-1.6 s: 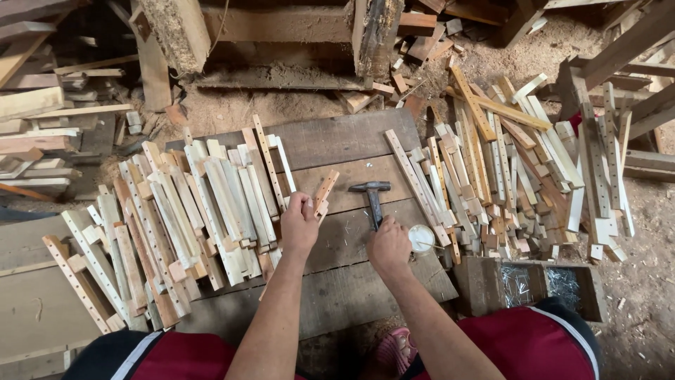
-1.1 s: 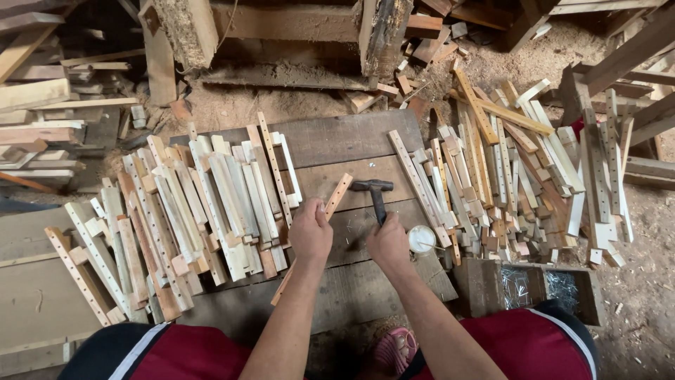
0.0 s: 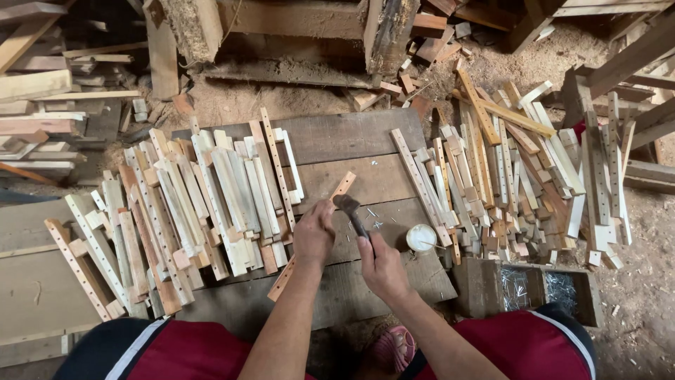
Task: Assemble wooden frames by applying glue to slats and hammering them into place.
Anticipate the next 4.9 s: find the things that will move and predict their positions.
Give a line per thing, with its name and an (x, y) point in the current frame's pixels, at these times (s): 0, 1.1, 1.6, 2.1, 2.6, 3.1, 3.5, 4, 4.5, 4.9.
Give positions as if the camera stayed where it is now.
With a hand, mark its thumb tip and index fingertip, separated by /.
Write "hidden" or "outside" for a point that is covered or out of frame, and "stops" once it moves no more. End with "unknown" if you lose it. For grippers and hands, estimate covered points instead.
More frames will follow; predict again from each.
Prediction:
metal hammer with dark handle: (355, 221) (343, 221) (352, 226) (340, 220) (342, 216) (329, 236) (328, 238) (334, 228) stops
orange drilled slat assembly: (312, 236) (313, 238) (310, 239) (309, 236) (309, 237) (311, 236) (311, 237) (314, 226) (314, 220) (317, 220)
left hand: (329, 210)/(332, 204) (334, 215)/(334, 203) (333, 218)/(316, 191) (332, 218)/(314, 189) (329, 220)/(313, 190) (320, 239)/(318, 233) (319, 246)/(309, 247) (323, 228)/(316, 236) (313, 237)/(305, 236) (318, 235)/(310, 236)
right hand: (363, 239)/(360, 245) (359, 239)/(358, 253) (366, 247)/(360, 249) (348, 238)/(354, 245) (352, 231)/(358, 244) (352, 255)/(352, 239) (348, 255)/(347, 242) (352, 247)/(354, 231) (352, 247)/(352, 229) (349, 249)/(348, 231)

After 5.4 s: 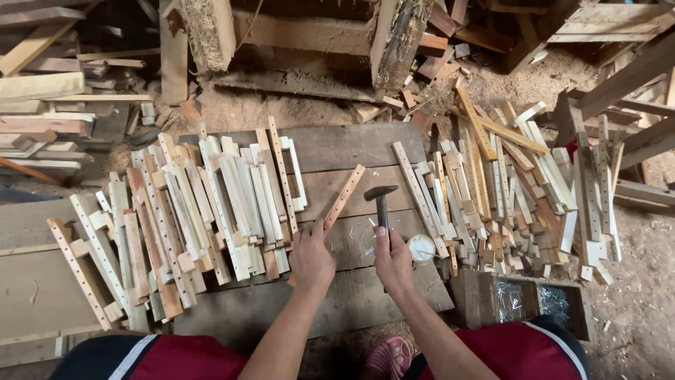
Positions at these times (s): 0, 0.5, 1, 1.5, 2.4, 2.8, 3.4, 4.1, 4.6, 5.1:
metal hammer with dark handle: (382, 211) (362, 200) (368, 202) (384, 220) (385, 210) (385, 210) (385, 210) (385, 210) (392, 213) (363, 210)
orange drilled slat assembly: (327, 224) (326, 220) (327, 219) (318, 193) (317, 238) (310, 239) stops
small steel nail: hidden hidden hidden hidden hidden (359, 248) (351, 214) (330, 207) stops
left hand: (326, 243)/(321, 223) (322, 239)/(323, 218) (322, 240)/(321, 217) (321, 214)/(322, 205) (348, 223)/(349, 219) (334, 222)/(327, 217) (334, 211)/(334, 207) (327, 208)/(333, 208) stops
right hand: (384, 229)/(373, 231) (367, 221)/(362, 228) (372, 228)/(368, 231) (380, 241)/(387, 240) (386, 230)/(384, 235) (363, 255)/(366, 252) (352, 216)/(353, 212) (349, 212)/(352, 201) (377, 233)/(387, 237) (367, 238)/(362, 242)

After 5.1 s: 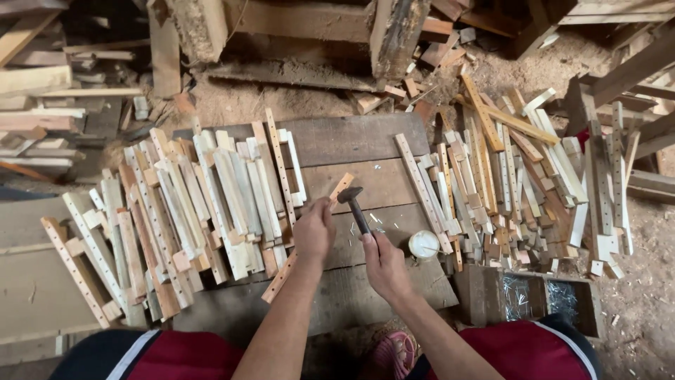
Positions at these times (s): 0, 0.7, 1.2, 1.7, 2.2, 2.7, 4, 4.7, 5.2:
metal hammer with dark handle: (359, 214) (355, 219) (347, 208) (347, 218) (369, 218) (373, 223) stops
orange drilled slat assembly: (308, 237) (308, 237) (308, 238) (307, 237) (313, 236) (191, 215) (152, 242) stops
bunch of pale wooden slats: (243, 192) (243, 192) (243, 192) (243, 192) (243, 192) (243, 192) (251, 192) (186, 167) (110, 233)
left hand: (327, 204)/(330, 200) (324, 208)/(326, 200) (324, 212)/(322, 200) (321, 206)/(323, 203) (330, 227)/(326, 232) (180, 223)/(172, 205) (255, 225)/(246, 223) (161, 225)/(152, 225) (89, 258)/(63, 258)
right hand: (367, 236)/(361, 240) (367, 245)/(357, 249) (355, 228)/(361, 244) (352, 237)/(360, 250) (372, 241)/(382, 227) (208, 250)/(196, 241) (277, 223)/(290, 226) (199, 233)/(223, 225) (107, 260)/(142, 235)

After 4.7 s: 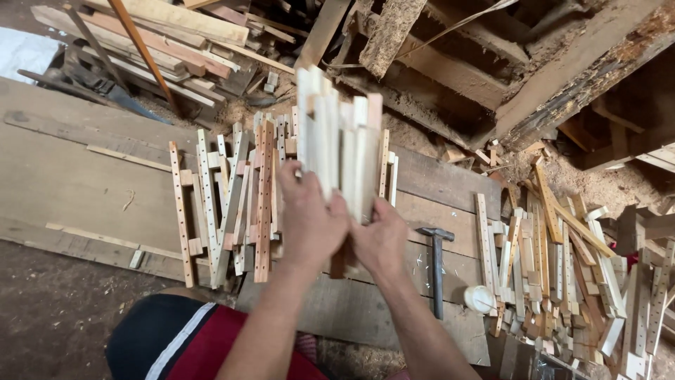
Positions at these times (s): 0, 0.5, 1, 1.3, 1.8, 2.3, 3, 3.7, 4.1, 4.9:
bunch of pale wooden slats: (337, 153) (214, 178) (200, 187) (198, 177) stops
tan drilled slat with white rail and blocks: (387, 177) (387, 177) (385, 187) (374, 184) (251, 150) (259, 177) stops
short white slat with end blocks: hidden hidden hidden hidden hidden hidden (536, 288) (435, 264) (393, 249) (383, 256)
left hand: (340, 195)/(325, 191) (211, 194)/(184, 184) (235, 164)/(208, 166) (274, 170)/(258, 163) (236, 179)/(232, 175) (413, 216)/(406, 205) (479, 275)/(468, 269) (441, 250)/(441, 258) (400, 251)/(392, 246) (398, 253)/(393, 243)
right hand: (335, 212)/(352, 213) (257, 204)/(277, 193) (371, 214)/(395, 210) (361, 215)/(364, 217) (248, 227)/(246, 217) (422, 251)/(421, 246) (518, 289)/(519, 292) (500, 298)/(508, 295) (430, 296)/(440, 297) (426, 282)/(425, 283)

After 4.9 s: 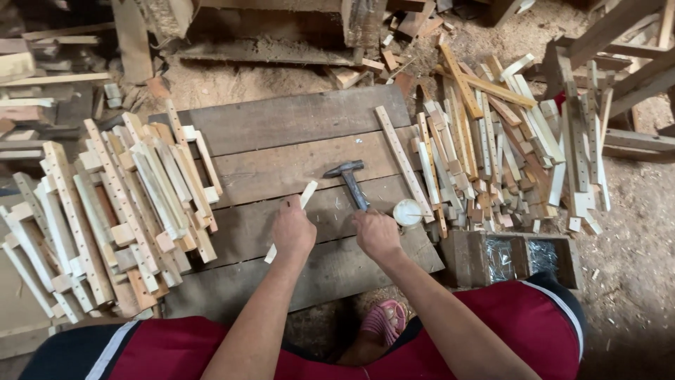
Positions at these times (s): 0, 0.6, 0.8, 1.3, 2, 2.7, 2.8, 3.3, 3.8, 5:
metal hammer with dark handle: (355, 192) (355, 192) (355, 192) (355, 192) (355, 192) (355, 192) (355, 192) (355, 192) (355, 192) (334, 203)
small steel nail: hidden (354, 213) (352, 213) (346, 227) (340, 204) (336, 208) (336, 207) (313, 203) (302, 200) (307, 202)
left hand: (302, 212)/(297, 203) (306, 208)/(304, 201) (308, 207)/(305, 196) (304, 205)/(304, 191) (306, 204)/(306, 193) (307, 205)/(306, 193) (306, 204)/(306, 192) (312, 206)/(310, 196) (304, 197)/(309, 195) (308, 199)/(313, 197)
right hand: (354, 223)/(357, 223) (352, 215)/(353, 213) (349, 216)/(352, 215) (344, 230)/(350, 231) (341, 208)/(341, 205) (338, 210)/(339, 209) (338, 209)/(339, 207) (317, 198)/(322, 193) (326, 200)/(326, 198) (340, 223)/(337, 231)

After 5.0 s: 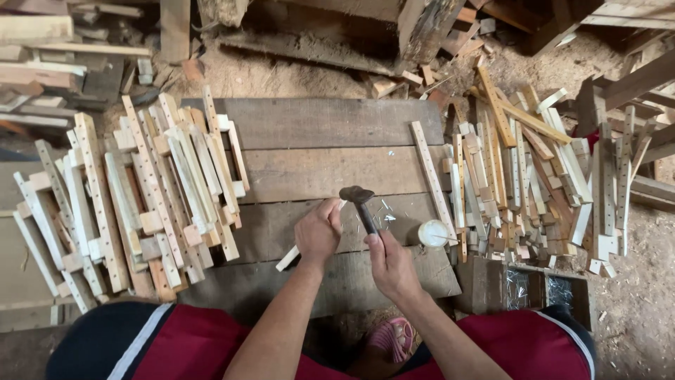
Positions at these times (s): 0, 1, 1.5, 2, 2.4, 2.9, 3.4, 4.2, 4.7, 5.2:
metal hammer with dark handle: (365, 214) (343, 176) (342, 172) (344, 176) (340, 171) (362, 181) (357, 182) (357, 182) (357, 182) (363, 177)
short white slat with end blocks: (312, 232) (301, 204) stops
small steel nail: hidden hidden hidden hidden hidden hidden (383, 203) (353, 195) (333, 186) (324, 181)
left hand: (339, 207)/(342, 204) (327, 187)/(323, 181) (328, 186)/(322, 183) (329, 185)/(323, 186) (328, 188)/(322, 188) (326, 189)/(322, 183) (328, 189)/(324, 177) (330, 191)/(329, 179) (330, 183)/(332, 181) (323, 183)/(328, 179)
right hand: (373, 237)/(366, 244) (352, 199)/(349, 213) (354, 201)/(352, 215) (354, 205)/(357, 220) (348, 197)/(352, 218) (361, 215)/(371, 205) (384, 210)/(386, 211) (355, 193)/(358, 189) (339, 185)/(336, 188) (360, 213)/(367, 215)

